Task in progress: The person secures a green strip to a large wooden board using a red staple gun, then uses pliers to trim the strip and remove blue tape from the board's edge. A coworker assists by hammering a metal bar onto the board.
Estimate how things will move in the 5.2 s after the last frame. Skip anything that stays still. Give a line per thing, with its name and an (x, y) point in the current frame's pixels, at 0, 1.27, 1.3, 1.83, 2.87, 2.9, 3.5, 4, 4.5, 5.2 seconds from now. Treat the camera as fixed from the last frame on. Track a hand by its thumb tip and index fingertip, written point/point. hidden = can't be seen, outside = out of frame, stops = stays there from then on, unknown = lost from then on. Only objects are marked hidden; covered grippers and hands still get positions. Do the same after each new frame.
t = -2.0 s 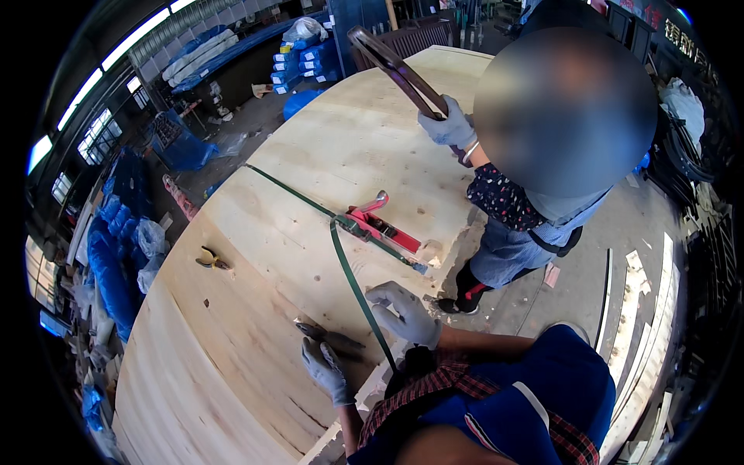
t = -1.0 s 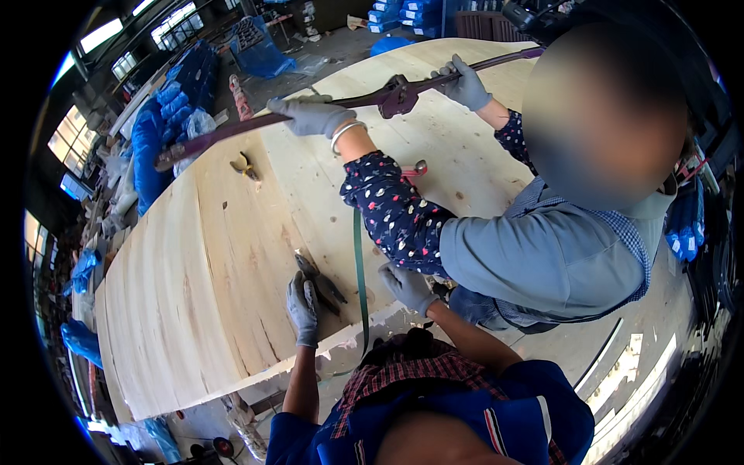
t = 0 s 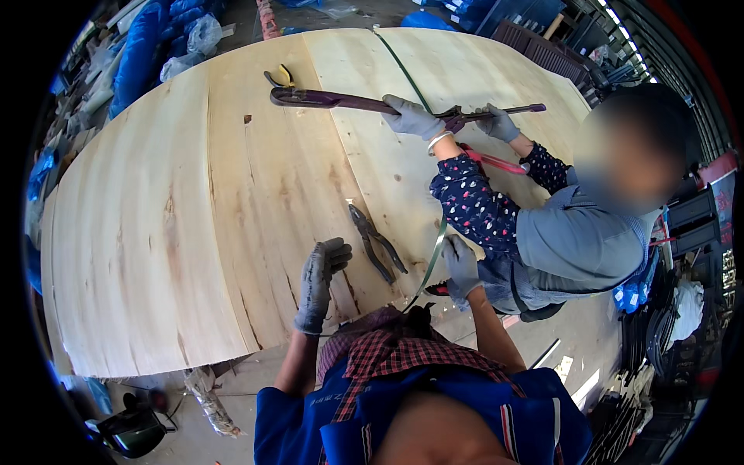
long-handled dark metal strap crimper: (451, 119) (458, 121) (462, 124) (450, 119) hidden hidden hidden (495, 107) (595, 134) (595, 134)
left hand: (315, 247)/(339, 242) outside outside outside/(360, 41) outside outside (589, 28)/(578, 6) (399, 57)/(379, 10) (357, 134)/(351, 90) (463, 258)/(464, 248)
right hand: (445, 244)/(445, 246) (579, 60)/(570, 68) (582, 63)/(572, 70) (594, 53)/(576, 61) (616, 19)/(593, 12) (614, 18)/(592, 11) (606, 13)/(585, 8) (562, 213)/(561, 172) (457, 308)/(451, 287) (491, 366)/(483, 354)

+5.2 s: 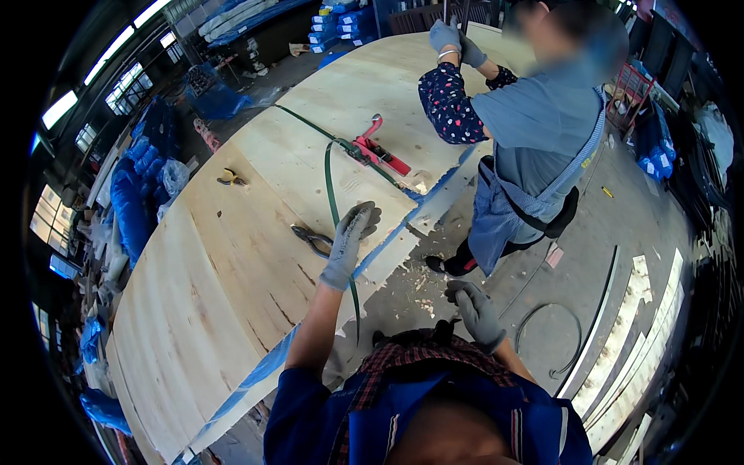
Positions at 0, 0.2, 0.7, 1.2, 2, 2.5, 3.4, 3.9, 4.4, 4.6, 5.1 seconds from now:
red strap tensioner tool: (378, 152) (378, 152) (378, 152) (395, 151) (374, 155) (374, 160) (384, 144) (377, 137) (422, 131) (423, 134) (400, 162)
green strap offcut: (332, 203) (332, 203) (332, 203) (332, 203) (332, 203) (332, 203) (332, 203) (332, 203) (377, 171) (395, 176) (379, 181)
left hand: (361, 211)/(370, 205) (359, 189)/(375, 192) (363, 116)/(375, 119) (395, 132)/(393, 129) (407, 167)/(409, 163) (403, 162)/(400, 170) (416, 125)/(416, 135) (413, 117)/(412, 136) (465, 118)/(468, 125) (467, 126)/(468, 131) (437, 152)/(444, 159)
right hand: (459, 293)/(450, 286) (471, 283)/(464, 278) (434, 216)/(431, 215) (410, 143)/(406, 159) (374, 159)/(388, 171) (380, 170)/(393, 177) (401, 147)/(403, 150) (391, 136)/(394, 140) (438, 130)/(439, 135) (437, 130)/(439, 140) (419, 163)/(421, 170)

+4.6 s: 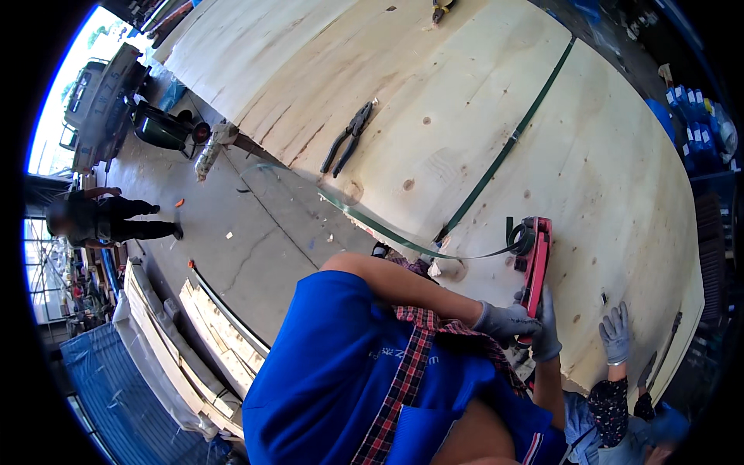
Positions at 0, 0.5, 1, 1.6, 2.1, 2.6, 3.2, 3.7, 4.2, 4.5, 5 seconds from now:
red strap tensioner tool: (534, 270) (456, 247) (320, 229) (369, 265) (533, 251) (542, 231) stops
green strap offcut: (413, 246) (349, 237) (279, 219) (249, 175) (275, 208) (277, 188) (304, 154) (336, 201) (463, 399) (496, 454) (581, 452)
black pliers: (349, 137) (349, 137) (349, 137) (349, 137) (349, 137) (349, 137) (365, 131) (361, 252) (452, 446) (477, 454) outside
left hand: (532, 339)/(529, 336) (446, 315)/(457, 314) (270, 205)/(281, 187) (225, 174)/(231, 181) (276, 230)/(280, 222) (269, 214)/(264, 204) (302, 189)/(304, 175) (329, 242)/(348, 222) (460, 418)/(460, 415) (491, 456)/(485, 454) (571, 438)/(584, 433)
right hand: (539, 290)/(527, 291) (469, 271)/(463, 272) (333, 251)/(330, 253) (374, 292)/(373, 288) (518, 262)/(513, 255) (396, 236)/(397, 230) (352, 149)/(369, 137) (358, 270)/(357, 265) (425, 446)/(444, 444) (460, 453)/(477, 450) (501, 461)/(502, 457)

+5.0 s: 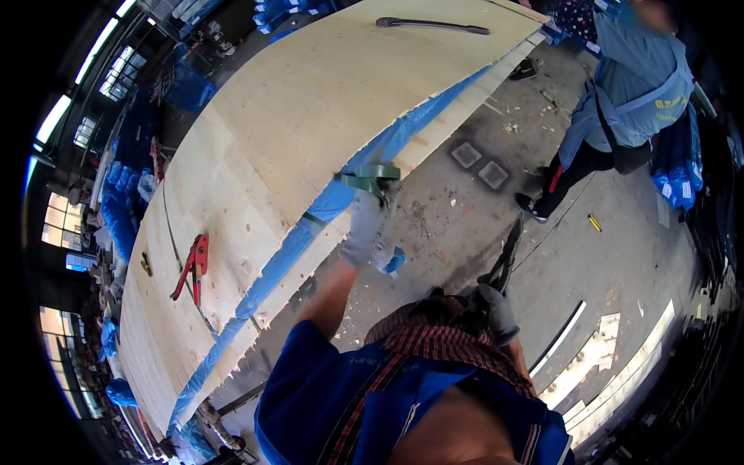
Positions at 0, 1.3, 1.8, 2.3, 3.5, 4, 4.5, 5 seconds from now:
green strap offcut: (372, 179) (362, 146) (357, 144) (389, 104) (355, 114) (355, 110) (355, 107) (334, 114)
black pliers: (506, 258) (406, 73) (403, 56) (396, 58) (414, 61) (424, 63) (434, 67) (490, 93)
left hand: (401, 187)/(389, 166) (379, 151)/(368, 137) (376, 148)/(368, 136) (411, 96)/(400, 100) (379, 110)/(367, 108) (379, 115)/(366, 109) (376, 108)/(366, 105) (346, 112)/(337, 106)
right hand: (481, 285)/(478, 281) (419, 81)/(425, 78) (408, 66)/(415, 63) (406, 69)/(413, 65) (416, 61)/(420, 72) (424, 61)/(426, 71) (435, 75)/(440, 83) (494, 109)/(493, 116)

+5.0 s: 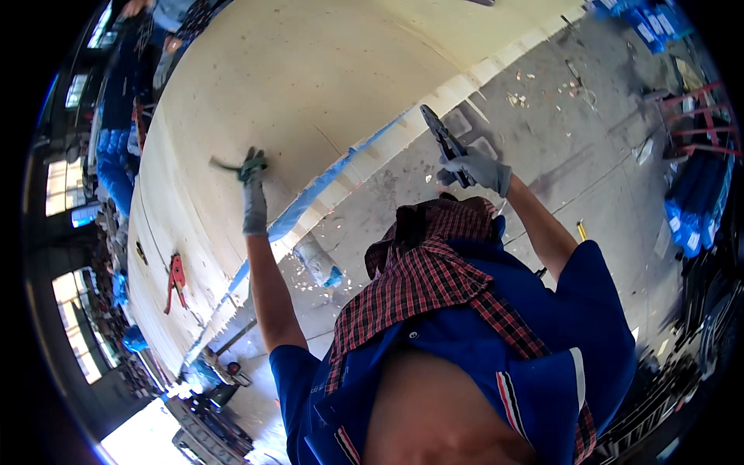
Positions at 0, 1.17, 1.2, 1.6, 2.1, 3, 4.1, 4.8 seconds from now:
green strap offcut: (245, 170) (344, 245) (352, 245) (462, 229) (332, 255) (332, 255) hidden hidden
black pliers: (444, 142) (441, 231) (442, 227) (508, 239) (484, 209) (428, 145) (429, 129) (423, 133)
left hand: (257, 166)/(251, 151) (354, 229)/(356, 230) (361, 230)/(364, 231) (464, 255)/(469, 254) (424, 165)/(420, 153) (381, 83)/(363, 67) (362, 96)/(349, 79) (361, 97)/(348, 81)
right hand: (446, 164)/(446, 169) (433, 254)/(431, 249) (434, 252)/(432, 248) (497, 259)/(494, 252) (524, 286)/(520, 278) (437, 177)/(432, 156) (435, 157)/(437, 156) (428, 157)/(423, 157)

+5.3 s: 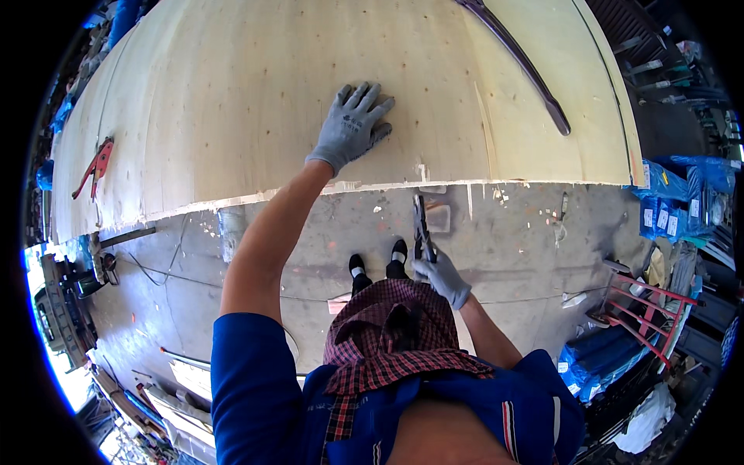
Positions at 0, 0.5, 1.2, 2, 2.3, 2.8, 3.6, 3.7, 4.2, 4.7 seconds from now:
black pliers: (422, 230) (419, 203) (427, 201) (423, 187) (420, 183) (400, 238) (411, 185) (407, 190) (401, 182) (399, 174)
right hand: (412, 264)/(413, 253) (411, 230)/(406, 218) (419, 237)/(422, 213) (410, 216)/(410, 205) (410, 200)/(421, 192) (390, 259)/(387, 243) (403, 214)/(392, 206) (405, 214)/(386, 207) (396, 217)/(405, 191) (400, 207)/(404, 187)

